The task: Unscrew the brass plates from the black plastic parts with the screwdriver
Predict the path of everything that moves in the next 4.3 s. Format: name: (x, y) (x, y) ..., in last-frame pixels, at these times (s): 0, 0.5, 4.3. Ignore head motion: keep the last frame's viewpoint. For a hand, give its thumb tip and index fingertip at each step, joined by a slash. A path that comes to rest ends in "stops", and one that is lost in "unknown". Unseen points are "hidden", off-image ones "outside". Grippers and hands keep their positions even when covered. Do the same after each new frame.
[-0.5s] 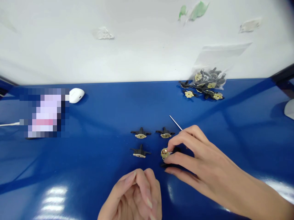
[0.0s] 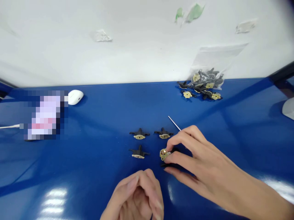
right hand: (169, 164)/(166, 166) (175, 173)/(167, 175) (173, 154)/(165, 160)

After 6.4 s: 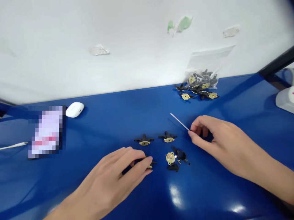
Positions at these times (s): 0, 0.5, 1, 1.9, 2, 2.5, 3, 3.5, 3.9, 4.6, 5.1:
screwdriver with red and purple handle: (188, 130) (205, 108) (173, 145) (172, 151) (171, 150) (175, 156) (173, 156) (178, 158) (177, 157) (175, 154) (178, 161)
black plastic part with brass plate: (149, 164) (145, 165) (142, 167) (144, 168) (143, 167) (145, 170) (146, 171) (146, 171) (145, 170) (145, 167) (144, 167)
left hand: (144, 168)/(151, 163) (142, 169)/(155, 160) (147, 171)/(152, 166) (148, 172)/(155, 163) (147, 173)/(155, 163) (148, 174)/(158, 162) (150, 176)/(158, 168) (150, 176)/(158, 166) (149, 175)/(157, 166) (150, 175)/(153, 164) (149, 174)/(153, 164)
right hand: (189, 133)/(195, 135) (209, 109)/(203, 110) (178, 122)/(175, 144) (169, 146)/(172, 152) (168, 145)/(171, 152) (178, 146)/(168, 148) (178, 153)/(169, 152) (179, 150)/(173, 148) (174, 147)/(170, 141) (178, 146)/(169, 141) (180, 156)/(170, 148)

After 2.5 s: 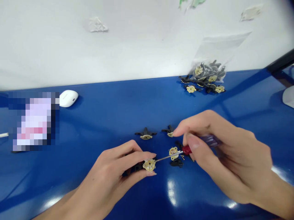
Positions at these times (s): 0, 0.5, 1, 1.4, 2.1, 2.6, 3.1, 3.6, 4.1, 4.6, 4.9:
screwdriver with red and purple handle: (185, 151) (183, 151) (189, 154) (187, 153) (186, 149) (190, 157) (188, 152) (183, 161) (216, 167) (208, 165) (205, 170)
left hand: (151, 169)/(162, 157) (153, 172)/(161, 163) (152, 172)/(162, 161) (152, 171)/(160, 161) (152, 171)/(155, 159) (151, 169)/(156, 159) (151, 169)/(156, 161) (151, 169)/(157, 161) (151, 169)/(156, 160) (151, 172)/(157, 165) (152, 174)/(158, 167)
right hand: (189, 140)/(178, 141) (189, 147)/(179, 146) (190, 144)/(185, 142) (184, 141)/(180, 134) (188, 139)/(180, 133) (192, 150)/(182, 141) (186, 146)/(181, 130) (178, 145)/(177, 142) (176, 142)/(187, 139) (166, 163)/(165, 167) (167, 167)/(159, 172)

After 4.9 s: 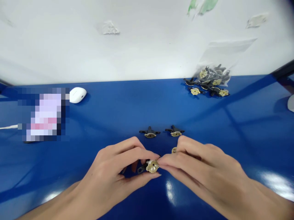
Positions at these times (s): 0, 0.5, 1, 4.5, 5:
screwdriver with red and purple handle: (207, 167) (201, 174) hidden hidden (219, 134)
black plastic part with brass plate: (151, 166) (149, 160) (146, 155) outside (148, 162)
left hand: (155, 170)/(161, 163) (152, 165)/(158, 157) (150, 159)/(155, 151) outside (160, 179)/(163, 157)
right hand: (170, 164)/(162, 169) (171, 157)/(169, 165) (171, 159)/(161, 163) (179, 178)/(166, 184) (197, 138)/(182, 118)

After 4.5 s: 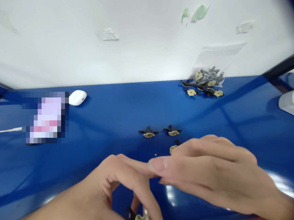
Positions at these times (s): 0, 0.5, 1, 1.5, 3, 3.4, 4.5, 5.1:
screwdriver with red and purple handle: hidden (209, 130) (191, 143) (213, 120) (177, 148) (176, 149) (182, 157) (181, 153)
black plastic part with brass plate: (140, 216) (146, 159) (143, 156) (140, 146) (144, 158) (144, 156) (145, 159) (145, 159)
left hand: outside (158, 175)/(160, 154) (153, 177)/(157, 150) (142, 147)/(154, 136) (154, 166)/(152, 158) (153, 165)/(154, 155) (153, 166)/(155, 158) (153, 165)/(156, 157)
right hand: (175, 173)/(163, 178) (190, 136)/(176, 117) (181, 150)/(162, 138) (197, 124)/(184, 111) (177, 149)/(175, 155) (174, 150)/(174, 153) (185, 154)/(170, 150) (183, 154)/(177, 142)

